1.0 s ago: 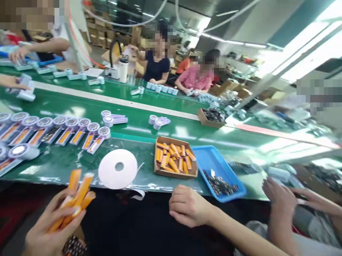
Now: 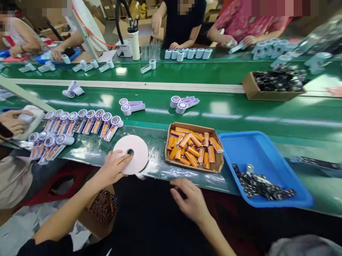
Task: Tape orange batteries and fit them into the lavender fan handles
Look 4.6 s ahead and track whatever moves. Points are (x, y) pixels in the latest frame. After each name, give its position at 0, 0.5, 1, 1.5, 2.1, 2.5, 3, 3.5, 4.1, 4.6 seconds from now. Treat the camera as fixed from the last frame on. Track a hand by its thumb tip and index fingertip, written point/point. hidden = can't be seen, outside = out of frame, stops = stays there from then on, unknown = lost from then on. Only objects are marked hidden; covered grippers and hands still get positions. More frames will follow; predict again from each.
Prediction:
white tape roll: (131, 154) (135, 141) (147, 140) (154, 141) (138, 147) (157, 146) (157, 146) (157, 146) (133, 151) (137, 127)
orange battery: hidden hidden (183, 151) (180, 149) (281, 130) (294, 142) (228, 111) (183, 121) (126, 134) (126, 134)
lavender fan handle: (187, 106) (187, 106) (187, 106) (187, 106) (187, 106) (210, 101) (213, 118) (214, 117) (126, 128) (126, 128)
left hand: (126, 171)/(133, 157) (134, 157)/(134, 143) (135, 156)/(146, 143) (140, 154)/(153, 148) (146, 155)/(150, 143) (211, 111)/(209, 107) (213, 111)/(210, 113) (223, 108)/(220, 110) (123, 165)/(132, 156) (137, 146)/(135, 132)
right hand: (173, 188)/(172, 184) (168, 168)/(165, 164) (187, 147)/(185, 145) (176, 148)/(178, 141) (281, 130)/(300, 122) (279, 145)/(305, 137) (225, 113)/(228, 106) (214, 120)/(215, 119) (200, 160)/(197, 157) (176, 156)/(175, 153)

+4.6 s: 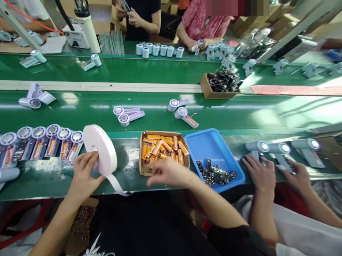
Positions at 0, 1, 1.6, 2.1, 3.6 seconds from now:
white tape roll: (100, 150) (67, 181) (122, 148) (120, 148) (153, 163)
left hand: (105, 167)/(99, 155) (91, 189)/(72, 183) (119, 164)/(122, 149) (121, 162)/(121, 149) (179, 146)/(176, 142)
right hand: (147, 170)/(147, 165) (96, 159)/(100, 147) (157, 151)/(151, 147) (157, 147)/(154, 146) (238, 146)/(237, 139)

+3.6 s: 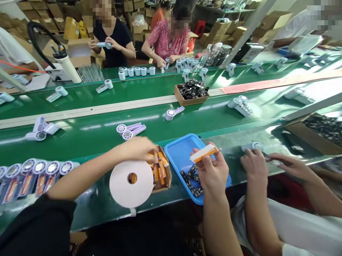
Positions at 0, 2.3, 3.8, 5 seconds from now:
white tape roll: (131, 183) (131, 183) (90, 164) (138, 177)
orange battery: (204, 154) (89, 183) hidden (74, 182)
orange battery: hidden hidden (151, 153) (214, 148)
lavender fan handle: (174, 113) (83, 178) hidden (73, 174)
left hand: (156, 160)/(155, 156) (88, 165)/(90, 163) (94, 188)/(83, 172) (138, 184)/(146, 175)
right hand: (203, 153)/(206, 145) (175, 181)/(173, 177) (147, 158)/(150, 150) (211, 145)/(218, 139)

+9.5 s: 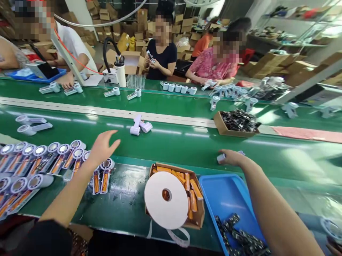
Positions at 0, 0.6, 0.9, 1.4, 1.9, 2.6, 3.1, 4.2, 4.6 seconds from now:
orange battery: (96, 183) (96, 183) (96, 183) (96, 183) (96, 183) (96, 183) (96, 183) (96, 183) (114, 147)
orange battery: (105, 181) (105, 181) (105, 181) (105, 181) (105, 181) (105, 181) (105, 181) (105, 181) (122, 151)
lavender fan handle: (96, 178) (96, 178) (96, 178) (96, 178) (96, 178) (96, 178) (96, 178) (96, 178) (113, 139)
lavender fan handle: (106, 174) (106, 174) (106, 174) (106, 174) (106, 174) (106, 174) (106, 174) (106, 174) (120, 142)
lavender fan handle: (229, 157) (212, 161) (142, 155) (131, 163) (137, 149) (128, 172) stops
lavender fan handle: (136, 125) (127, 139) (123, 173) (128, 166) (124, 168) (119, 172) stops
lavender fan handle: (145, 127) (145, 127) (145, 127) (145, 127) (145, 127) (155, 126) (148, 140) (142, 176) (142, 176)
lavender fan handle: hidden hidden hidden hidden hidden hidden (86, 164) (73, 171) (80, 171)
left hand: (118, 141)/(116, 132) (120, 142)/(119, 131) (117, 169)/(129, 159) (128, 164)/(128, 158) unknown
right hand: (216, 156)/(217, 154) (206, 172)/(205, 158) (145, 167)/(139, 158) (134, 163)/(133, 159) (139, 151)/(140, 146) (153, 134)/(157, 124) (144, 153)/(147, 139) (91, 173)/(94, 161) (109, 132)/(115, 119)

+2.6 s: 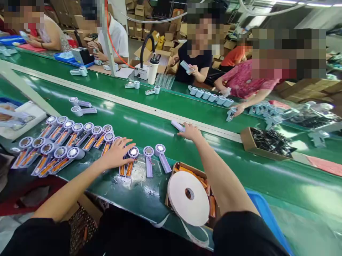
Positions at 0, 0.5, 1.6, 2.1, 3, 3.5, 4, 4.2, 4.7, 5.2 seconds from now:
orange battery: (122, 170) (122, 170) (122, 170) (150, 136) (183, 139) (189, 141) stops
orange battery: (129, 169) (129, 169) (129, 169) (156, 142) (187, 145) (194, 147) stops
lavender fan handle: (123, 166) (123, 166) (123, 166) (149, 128) (183, 134) (190, 137) stops
lavender fan handle: (131, 161) (131, 161) (131, 161) (155, 133) (188, 140) (195, 143) stops
lavender fan handle: (179, 127) (174, 138) (163, 171) stops
lavender fan handle: hidden (117, 152) (114, 149) (122, 148) (179, 132) stops
lavender fan handle: hidden (113, 147) (102, 151) (108, 152) (170, 132) stops
lavender fan handle: hidden hidden hidden hidden (163, 121) (158, 121) (165, 128) (170, 127) stops
lavender fan handle: hidden hidden hidden hidden hidden hidden hidden (94, 140) (92, 141) (103, 132)
lavender fan handle: hidden hidden hidden hidden hidden hidden hidden (85, 137) (80, 134) (78, 127)
left hand: (134, 159)/(135, 144) (157, 159)/(159, 151) (115, 149)/(121, 137) (126, 147)/(128, 139) (161, 122)/(162, 116) (164, 110)/(156, 119) (103, 127)/(103, 123) (90, 134)/(91, 125) (76, 136)/(86, 127) (83, 125)/(85, 121)
right hand: (178, 134)/(182, 125) (168, 149)/(172, 137) (116, 156)/(118, 146) (145, 122)/(150, 111) (176, 130)/(177, 122) (154, 129)/(160, 110) (167, 122)/(169, 118) (135, 127)/(136, 119) (80, 133)/(88, 124) (86, 124)/(91, 115)

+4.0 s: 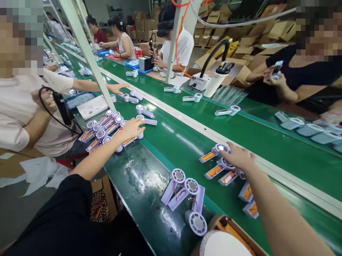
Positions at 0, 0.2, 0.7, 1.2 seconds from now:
lavender fan handle: (215, 153) (223, 155) stops
lavender fan handle: hidden (134, 137) (131, 138) (143, 133)
lavender fan handle: hidden (127, 132) (125, 128) (126, 122)
left hand: (145, 129)/(146, 125) (133, 131)/(135, 123) (122, 129)/(131, 123) (130, 122)/(132, 118)
right hand: (222, 147)/(225, 143) (178, 140)/(181, 131) (126, 127)/(134, 121) (134, 122)/(139, 115)

